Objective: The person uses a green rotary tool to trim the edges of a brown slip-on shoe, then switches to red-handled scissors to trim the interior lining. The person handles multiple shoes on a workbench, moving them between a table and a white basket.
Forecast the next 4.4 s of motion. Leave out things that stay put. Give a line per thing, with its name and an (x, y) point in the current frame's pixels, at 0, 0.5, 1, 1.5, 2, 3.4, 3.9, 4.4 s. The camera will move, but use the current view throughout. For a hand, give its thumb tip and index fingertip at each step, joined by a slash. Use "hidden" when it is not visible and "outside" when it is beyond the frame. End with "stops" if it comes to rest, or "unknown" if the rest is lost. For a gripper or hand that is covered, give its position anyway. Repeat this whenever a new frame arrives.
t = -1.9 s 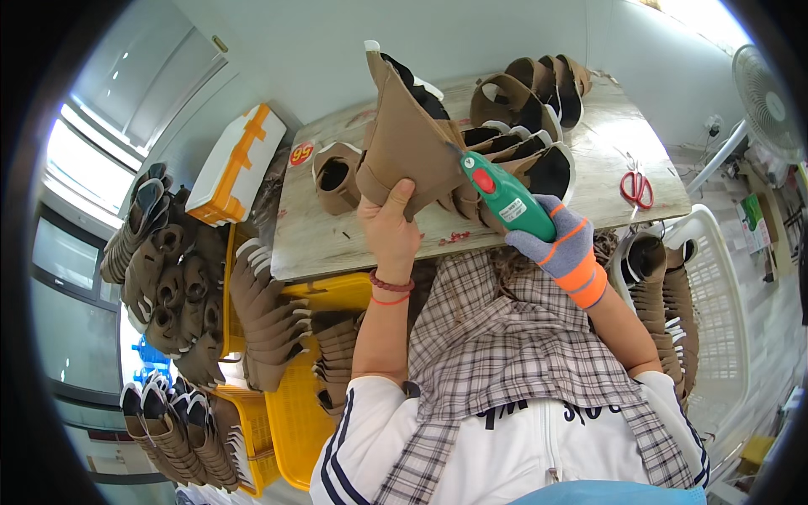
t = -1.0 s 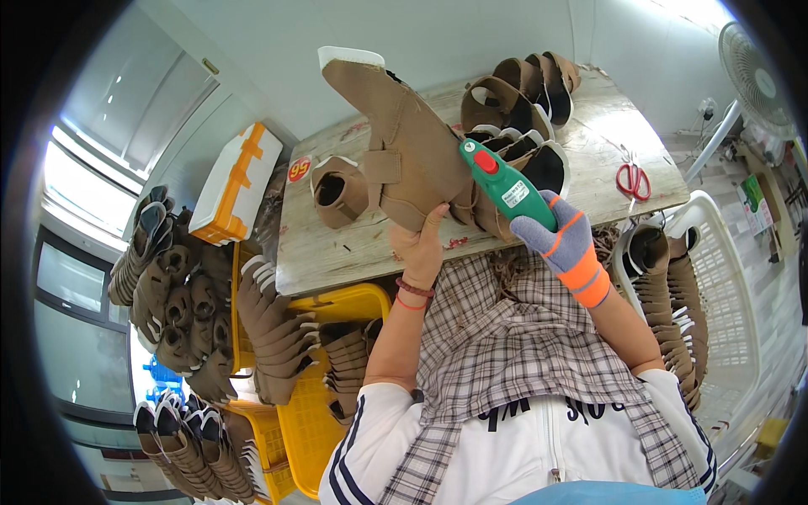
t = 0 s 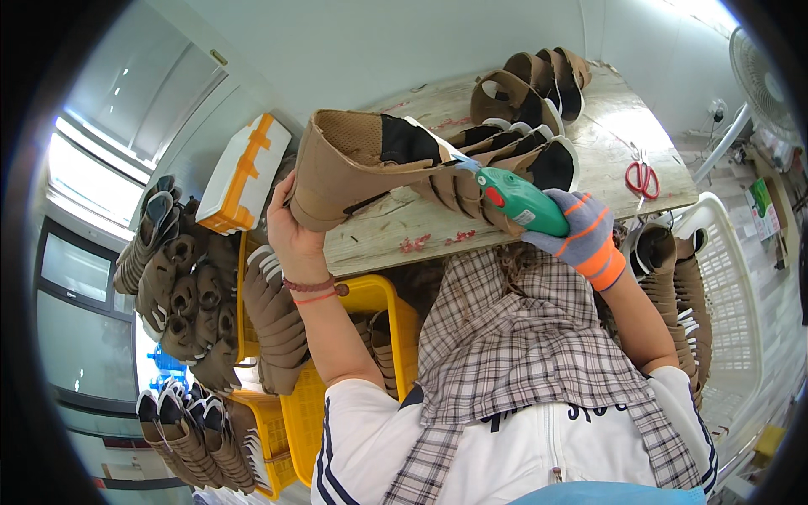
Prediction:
green rotary trimming tool: (520, 202) (495, 212) (504, 196) (571, 201) (536, 210) (520, 194) (531, 169) (553, 155)
brown shoe upper: (360, 164) (371, 166) (354, 139) (408, 99) stops
brown shoe upper: hidden hidden hidden (440, 163) (408, 179) (412, 133) (425, 129) (421, 145)
brown shoe upper: hidden hidden hidden (461, 170) (460, 182) (439, 134) stops
left hand: (289, 176)/(299, 162) (300, 177)/(314, 157) (320, 160)/(321, 132) (417, 156)/(407, 156) (392, 184)/(392, 172) (425, 190)/(407, 164) (464, 207)/(460, 193) (394, 204)/(388, 174)
right hand: (526, 238)/(546, 198) (506, 249)/(524, 207) (504, 245)/(524, 196) (566, 235)/(582, 209) (534, 240)/(550, 216) (520, 235)/(536, 200) (531, 210)/(539, 192) (552, 194)/(561, 179)

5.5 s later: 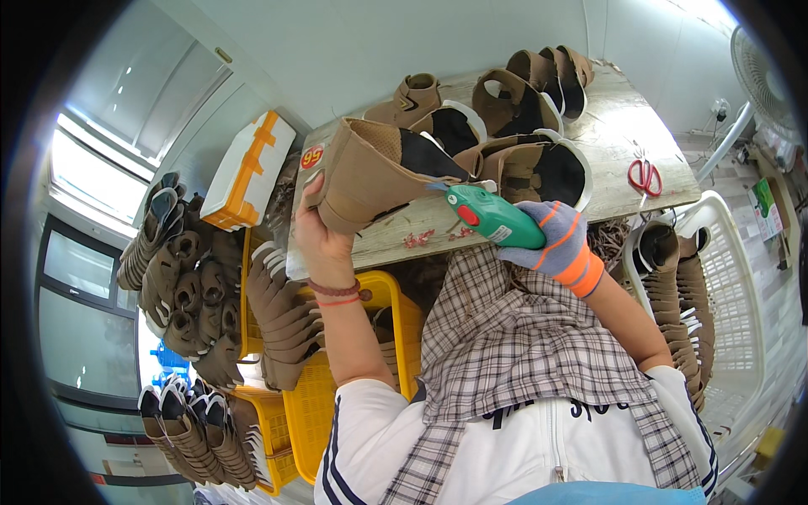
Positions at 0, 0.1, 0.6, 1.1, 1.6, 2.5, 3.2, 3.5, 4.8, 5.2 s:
green rotary trimming tool: (494, 217) (490, 217) (495, 187) (579, 192) (572, 208) (535, 194) (524, 212) (511, 191) (521, 142) (563, 155)
brown shoe upper: (381, 170) (380, 171) (355, 145) (373, 129) stops
brown shoe upper: (477, 160) (477, 160) (477, 160) (477, 160) (478, 169) (382, 150) (427, 146) (418, 129) (434, 126) (397, 77)
left hand: (314, 180)/(324, 167) (313, 182)/(323, 167) (310, 174)/(308, 145) (409, 166)/(405, 161) (468, 178)/(465, 169) (315, 171)/(326, 152) (354, 157)/(370, 138) (373, 176)/(373, 140) (444, 212)/(450, 199) (390, 123)/(382, 113)
right hand: (503, 252)/(515, 213) (498, 253)/(510, 213) (496, 230)/(516, 187) (574, 224)/(587, 204) (569, 236)/(580, 223) (540, 227)/(558, 191) (529, 249)/(546, 207) (512, 234)/(531, 191) (522, 181)/(533, 164) (560, 189)/(568, 179)

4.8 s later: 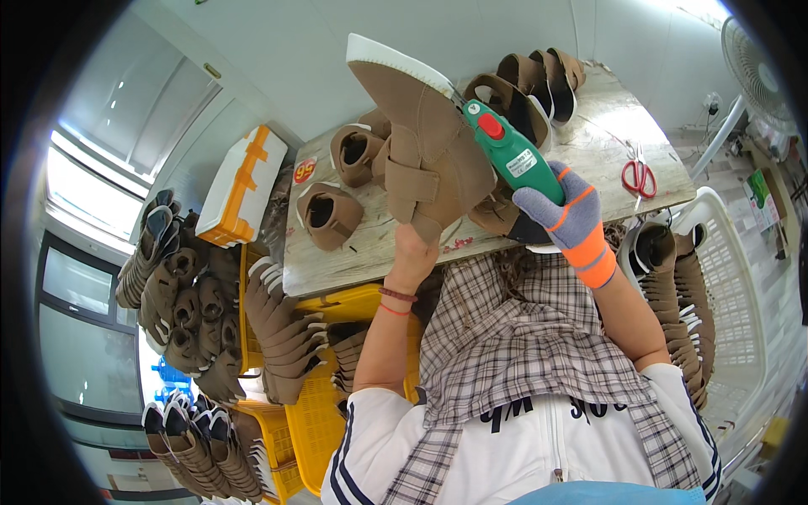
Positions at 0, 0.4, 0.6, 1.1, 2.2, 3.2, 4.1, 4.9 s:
green rotary trimming tool: (513, 154) (555, 164) (581, 179) (594, 189) (553, 226) (529, 202) (536, 179) (598, 184)
brown shoe upper: (423, 141) (384, 91) (419, 85) stops
brown shoe upper: (511, 212) (511, 212) (511, 212) (516, 229) (457, 168) (449, 143) (442, 137) (390, 118)
left hand: (437, 226)/(443, 212) (380, 137)/(371, 127) (432, 150)/(432, 149) (470, 181)/(476, 186) (383, 173)/(396, 160) (418, 200)/(411, 163) (463, 218)/(463, 210) (440, 121)/(437, 106)
right hand: (514, 195)/(525, 175) (553, 199)/(561, 188) (577, 207)/(582, 199) (591, 218)/(597, 210) (560, 257)/(576, 223) (528, 241)/(545, 211) (535, 210)/(544, 202) (594, 207)/(598, 206)

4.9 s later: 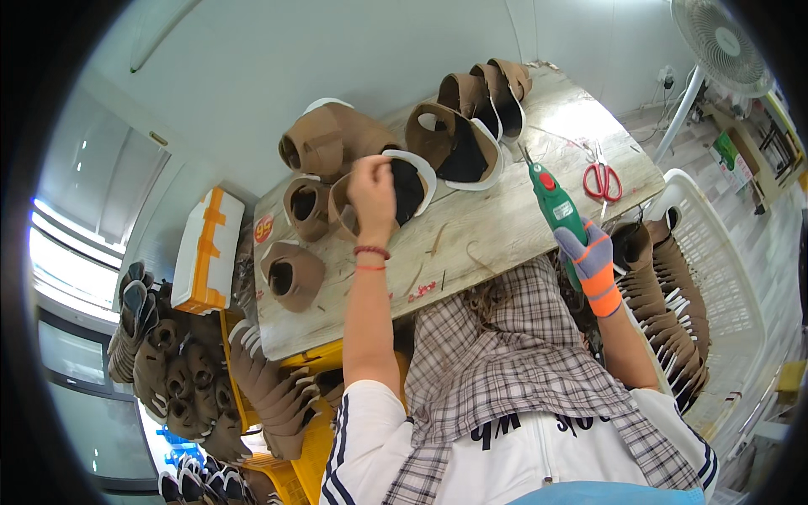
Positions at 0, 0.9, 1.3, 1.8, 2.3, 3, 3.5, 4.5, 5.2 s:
green rotary trimming tool: (557, 206) (568, 211) (568, 219) (584, 223) (602, 220) (533, 254) (518, 264) (491, 241) (496, 221)
brown shoe upper: (453, 146) (463, 145) (493, 172) (509, 180) (543, 194) (406, 203) (413, 212) (406, 188) (397, 179)
left hand: (382, 168)/(376, 153) (403, 142)/(395, 135) (443, 200)/(424, 197) (440, 188)/(439, 186) (513, 218)/(513, 215) (345, 208)/(353, 199) (353, 212)/(362, 204) (373, 239)/(369, 208) (432, 251)/(425, 235)
right hand: (555, 232)/(560, 228) (565, 229)/(570, 231) (566, 240)/(570, 240) (579, 241)/(582, 244) (598, 241)/(599, 244) (532, 283)/(551, 252) (522, 294)/(540, 259) (494, 280)/(512, 244) (495, 258)/(511, 234)

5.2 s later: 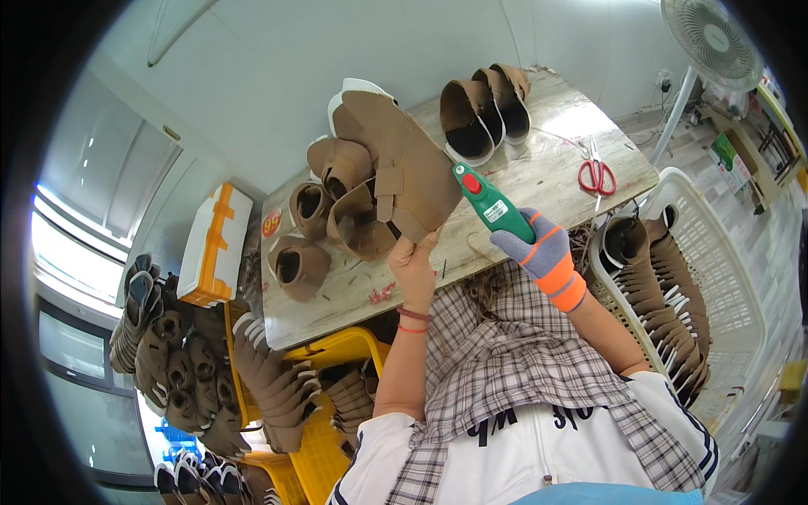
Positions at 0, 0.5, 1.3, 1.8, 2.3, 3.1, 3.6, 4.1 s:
green rotary trimming tool: (492, 206) (511, 202) (502, 208) (521, 203) (550, 205) (564, 212) (576, 212) (586, 219)
brown shoe upper: (401, 167) (416, 165) (411, 168) (387, 164) (299, 194) (304, 206) stops
brown shoe upper: (470, 121) (470, 121) (470, 121) (470, 121) (470, 121) (464, 122) (508, 159) (513, 166)
left hand: (433, 236)/(426, 221) (435, 248)/(430, 235) (434, 251)/(430, 241) (400, 245)/(384, 230) (295, 216)/(297, 217) (452, 155)/(457, 142) (521, 192)/(525, 191) (462, 143)/(469, 143)
right hand: (492, 239)/(508, 219) (509, 233)/(521, 223) (504, 240)/(513, 232) (521, 230)/(529, 224) (547, 228)/(553, 226) (562, 232)/(565, 227) (573, 234)/(575, 232) (583, 240)/(585, 238)

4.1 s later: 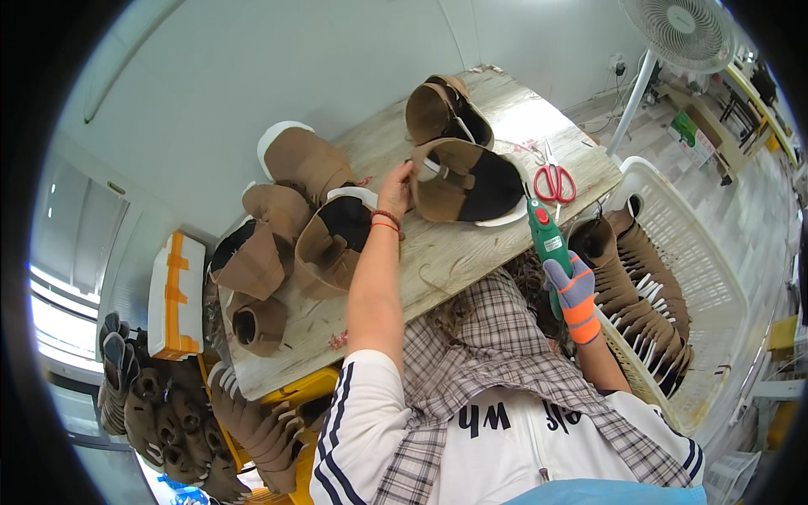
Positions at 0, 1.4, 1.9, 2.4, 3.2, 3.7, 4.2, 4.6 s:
green rotary trimming tool: (548, 237) (454, 290) (446, 278) (454, 269) (507, 231) (539, 214) (542, 221) (538, 224)
brown shoe upper: (465, 183) (342, 265) (344, 247) (336, 231) (353, 164) (325, 109) (342, 126) (342, 126)
brown shoe upper: (442, 115) (442, 115) (442, 115) (442, 115) (442, 115) (442, 115) (447, 132) (461, 156)
brown shoe upper: (462, 101) (462, 101) (462, 101) (462, 101) (462, 101) (462, 101) (479, 111) (443, 125)
left hand: (408, 163)/(416, 161) (294, 253)/(311, 233) (328, 293)/(312, 251) (374, 289)/(369, 278) (366, 233)/(348, 213) (354, 123)/(338, 117) (436, 87)/(456, 79) (419, 148)/(411, 152)
right hand: (546, 261)/(548, 257) (461, 325)/(479, 286) (452, 319)/(468, 276) (458, 313)/(472, 272) (500, 266)/(510, 250) (536, 238)/(541, 233) (538, 243)/(543, 237) (534, 250)/(539, 241)

